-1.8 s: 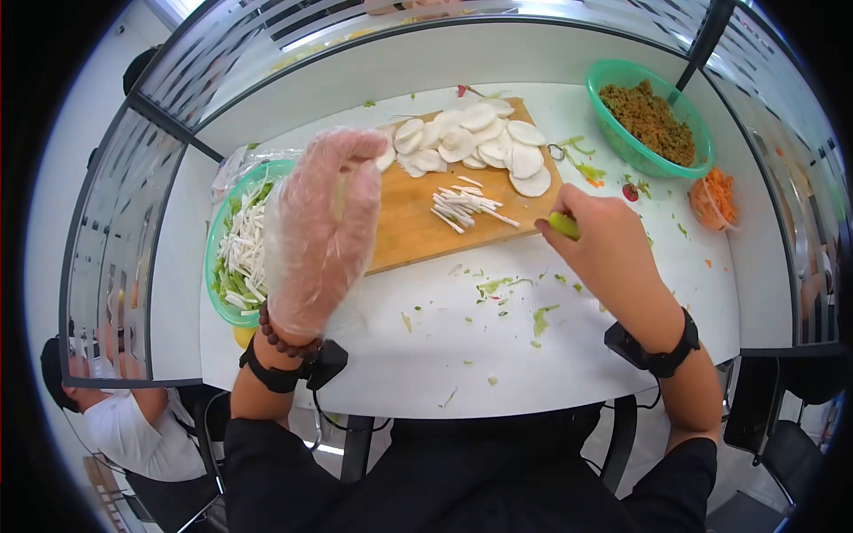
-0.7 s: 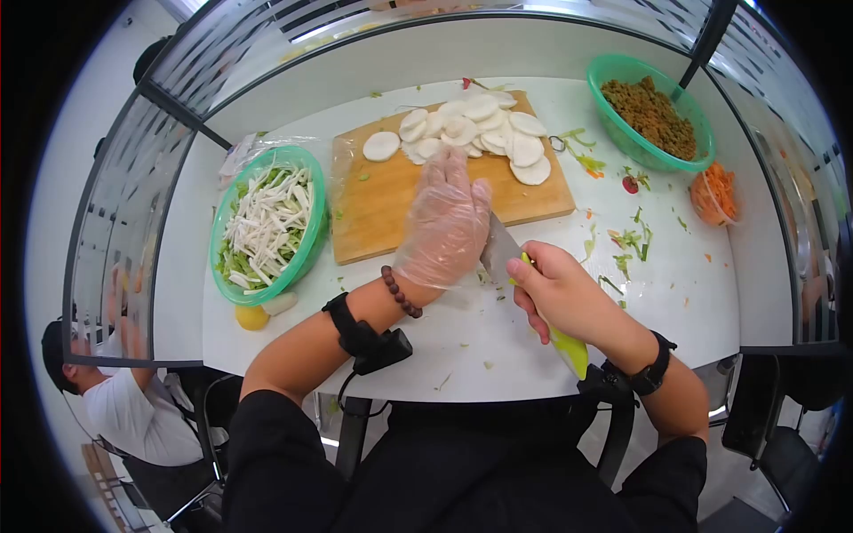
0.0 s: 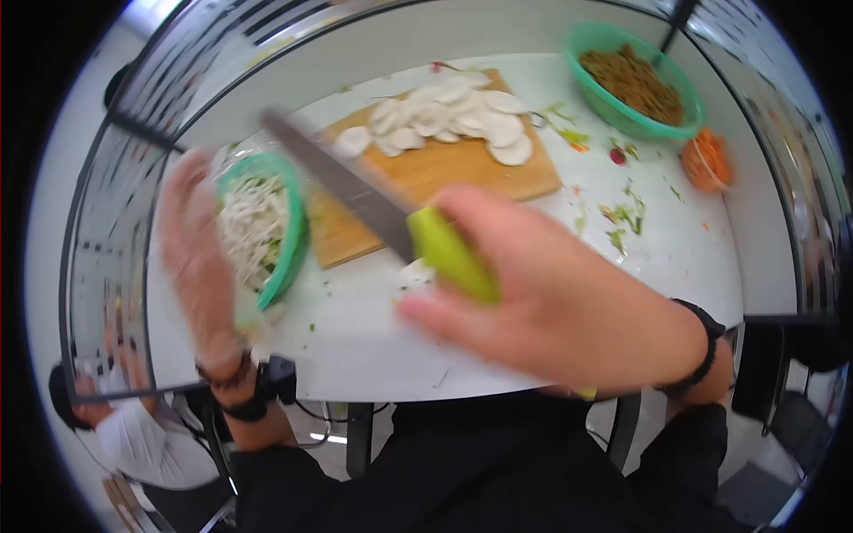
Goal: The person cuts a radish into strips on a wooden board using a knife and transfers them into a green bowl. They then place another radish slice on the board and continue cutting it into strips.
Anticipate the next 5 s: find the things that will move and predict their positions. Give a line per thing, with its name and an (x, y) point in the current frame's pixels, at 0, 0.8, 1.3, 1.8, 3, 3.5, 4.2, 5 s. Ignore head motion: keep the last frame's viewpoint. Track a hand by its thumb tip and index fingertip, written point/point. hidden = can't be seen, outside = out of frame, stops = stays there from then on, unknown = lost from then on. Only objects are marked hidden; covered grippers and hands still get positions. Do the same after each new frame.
green-handled knife: (393, 220) outside (588, 21) (476, 128) (478, 238) (463, 207) (444, 199) (441, 204)
round white radish slice: hidden hidden (415, 68) (402, 182) (414, 198) stops
left hand: (202, 190)/(198, 163) (378, 147)/(371, 141) (431, 64)/(417, 55) (416, 204)/(385, 167) (420, 261)/(425, 218) (412, 260)/(420, 212) (416, 258)/(423, 219) (414, 257)/(419, 226)
right hand: (420, 307)/(434, 252) (653, 46)/(624, 39) (613, 53)/(600, 48) (528, 169)/(531, 151) (525, 277)/(526, 269) (490, 237)/(503, 230) (483, 233)/(494, 225) (481, 236)/(494, 226)

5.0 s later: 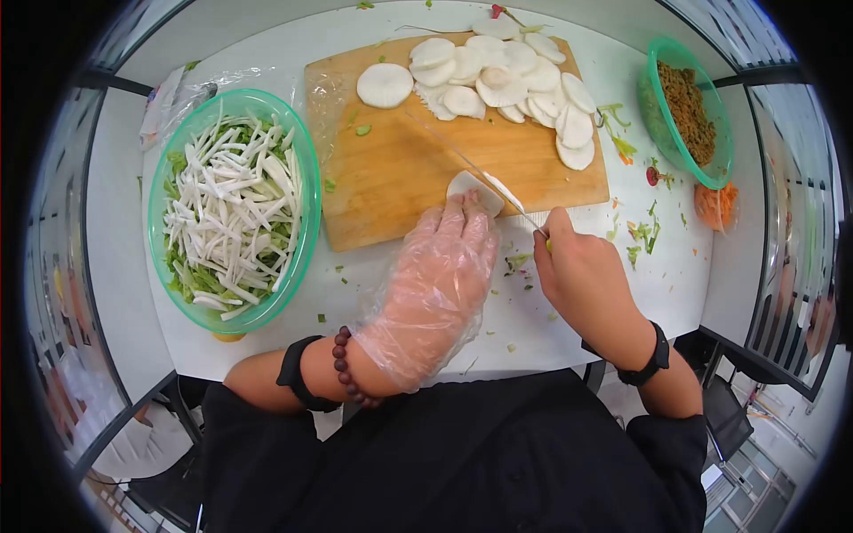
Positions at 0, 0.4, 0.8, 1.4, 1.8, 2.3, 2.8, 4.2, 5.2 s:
green-handled knife: (496, 195) (484, 188) (497, 205) (494, 200) (477, 183) (493, 209) (500, 195) (500, 211) (490, 211)
left hand: (469, 259)/(477, 224) (467, 263)/(478, 223) (467, 262)/(475, 230) (464, 267)/(471, 230) (466, 267)/(471, 231) (466, 270)/(470, 234) (465, 289)/(466, 219) (455, 285)/(456, 219) (451, 284)/(456, 219)
right hand: (538, 244)/(555, 240) (537, 245)/(550, 239) (537, 261)/(556, 259) (535, 258)/(553, 255) (527, 243)/(544, 240) (528, 263)/(548, 263) (533, 251)/(554, 250) (531, 268)/(552, 265) (530, 262)/(551, 259)

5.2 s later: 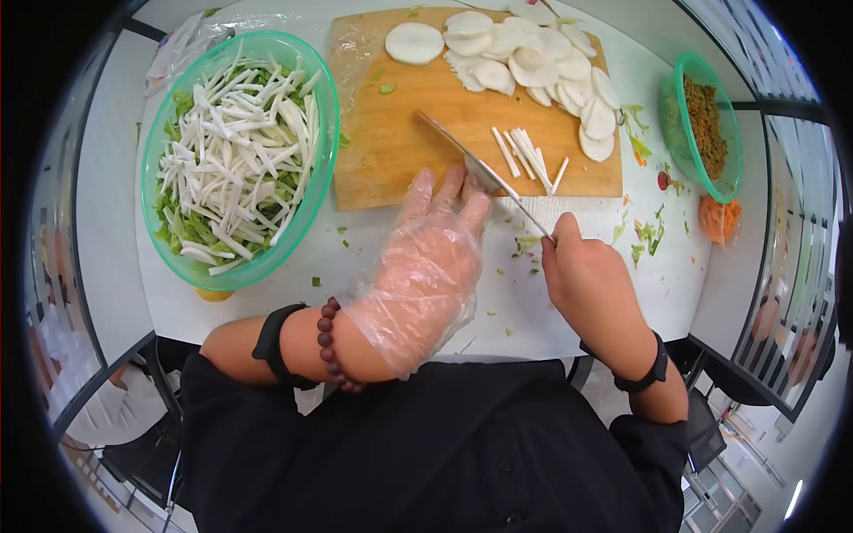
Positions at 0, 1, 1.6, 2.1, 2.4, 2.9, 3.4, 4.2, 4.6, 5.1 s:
green-handled knife: (507, 189) (510, 166) (491, 174) (501, 191) (495, 185) (545, 184) (563, 188) (557, 254) (453, 281) (634, 187)
bunch of white radish strips: (526, 157) (526, 157) (526, 157) (526, 157) (526, 157) (526, 157) (526, 157) (529, 156) (335, 171) hidden
left hand: (459, 258)/(473, 192) (455, 258)/(475, 191) (454, 257)/(475, 192) (455, 253)/(477, 189) (456, 258)/(477, 189) (497, 320)/(528, 252) (544, 198)/(531, 122) (563, 161)/(541, 109) (343, 101)/(323, 42) (440, 65)/(431, 40)
right hand: (541, 245)/(563, 245) (536, 224)/(559, 226) (530, 226)/(551, 226) (532, 248)/(556, 251) (531, 234)/(553, 234) (591, 214)/(601, 211) (612, 238)/(628, 234) (548, 264)/(547, 274) (466, 317)/(469, 318) (628, 221)/(614, 214)

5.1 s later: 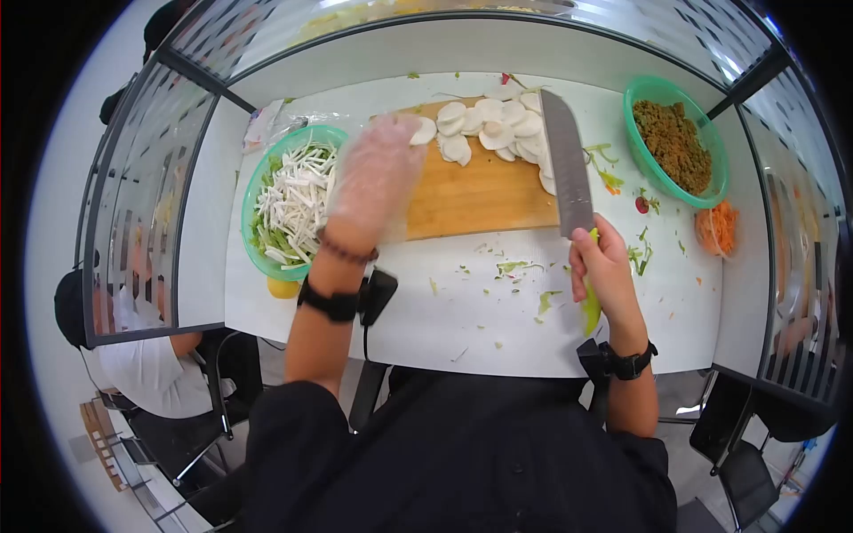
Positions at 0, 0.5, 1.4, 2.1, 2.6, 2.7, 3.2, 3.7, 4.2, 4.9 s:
green-handled knife: (576, 203) (600, 204) (505, 228) (513, 238) (504, 201) (501, 206) (485, 206) (485, 198) (491, 208) (482, 204)
round white radish slice: (418, 131) (407, 109) (466, 206) stops
left hand: (416, 145)/(412, 130) (415, 103)/(411, 98) (467, 256)/(472, 216) (463, 269)/(469, 223) (458, 253)/(465, 219) (458, 253)/(465, 222) (459, 253)/(466, 224) (462, 246)/(464, 227) (459, 251)/(463, 231) (456, 253)/(466, 221)
right hand: (573, 230)/(566, 230) (594, 232)/(587, 232) (547, 274)/(545, 264) (552, 288)/(550, 279) (531, 245)/(537, 243) (524, 244)/(536, 246) (527, 259)/(524, 247) (517, 239)/(524, 234) (517, 246)/(527, 243) (520, 249)/(523, 238)

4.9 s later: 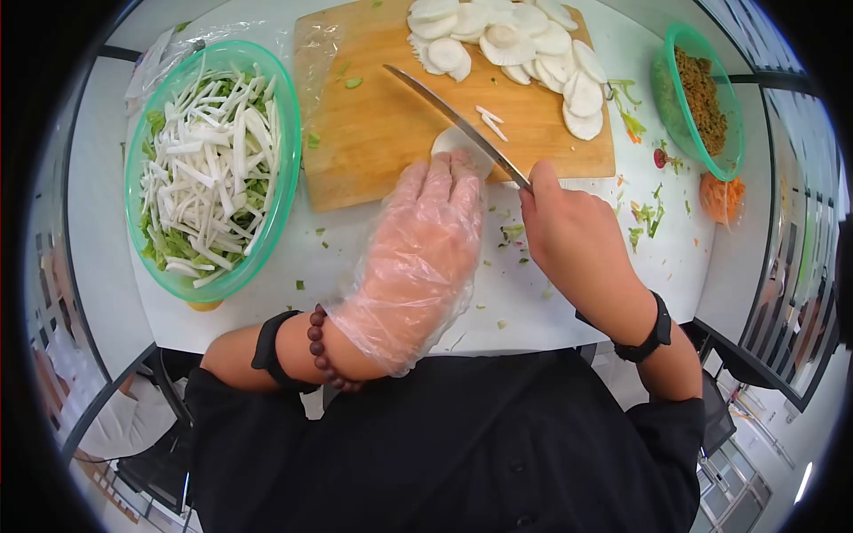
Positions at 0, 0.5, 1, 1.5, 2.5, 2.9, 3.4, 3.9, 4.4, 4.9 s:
green-handled knife: (482, 144) (469, 138) (467, 140) (465, 135) (462, 131) (464, 115) (458, 122) (463, 126) (457, 120) (466, 155)
left hand: (453, 221)/(466, 173) (451, 230)/(466, 172) (447, 230)/(465, 170) (446, 230)/(465, 175) (448, 234)/(454, 186) (448, 233)/(454, 189) (447, 230)/(456, 189) (445, 231)/(453, 193) (446, 236)/(458, 197) (446, 240)/(446, 210)
right hand: (538, 212)/(544, 199) (526, 210)/(531, 192) (520, 203)/(534, 194) (523, 207)/(527, 185) (517, 197)/(522, 179) (511, 185)/(519, 165) (513, 190)/(518, 173) (504, 188)/(520, 181) (504, 181)/(517, 176) (505, 212)/(526, 213)

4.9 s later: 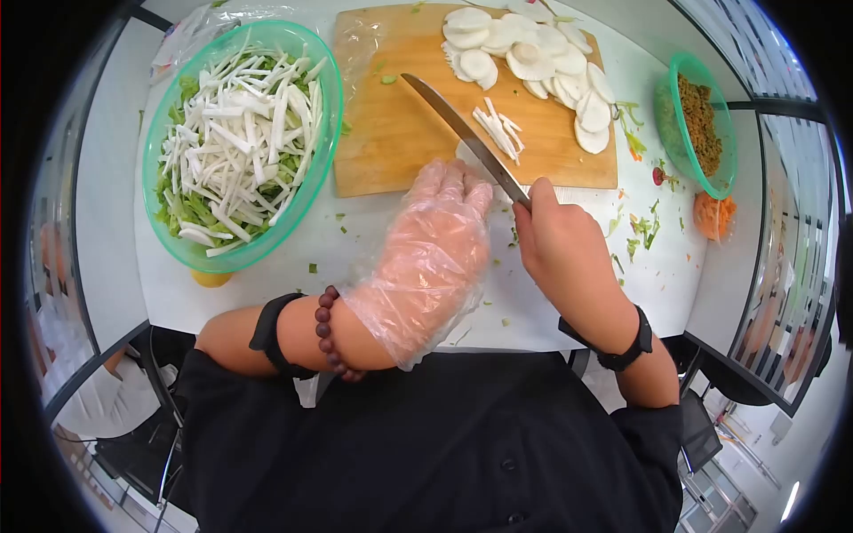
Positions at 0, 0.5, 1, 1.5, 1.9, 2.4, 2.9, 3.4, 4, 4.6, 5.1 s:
green-handled knife: (486, 157) (483, 153) (472, 150) (480, 155) (481, 133) (479, 159) (483, 160) (486, 143) (480, 168) (482, 167) (483, 153)
round white radish slice: (476, 160) (475, 162) (474, 164) (474, 165) (473, 163) (471, 166) stops
left hand: (464, 233)/(465, 205) (459, 236)/(465, 203) (460, 234)/(463, 211) (453, 240)/(462, 206) (452, 241)/(459, 209) (453, 240)/(460, 206) (448, 244)/(460, 201) (448, 248)/(461, 196) (447, 252)/(461, 194) (441, 255)/(453, 199) (439, 266)/(454, 198)
right hand: (518, 212)/(537, 214) (514, 207)/(534, 206) (516, 214)/(525, 199) (514, 209)/(531, 209) (512, 187)/(530, 186) (517, 214)/(534, 215) (510, 214)/(531, 218) (510, 196)/(531, 197) (509, 221)/(528, 225) (505, 219)/(526, 221) (510, 202)/(529, 201)

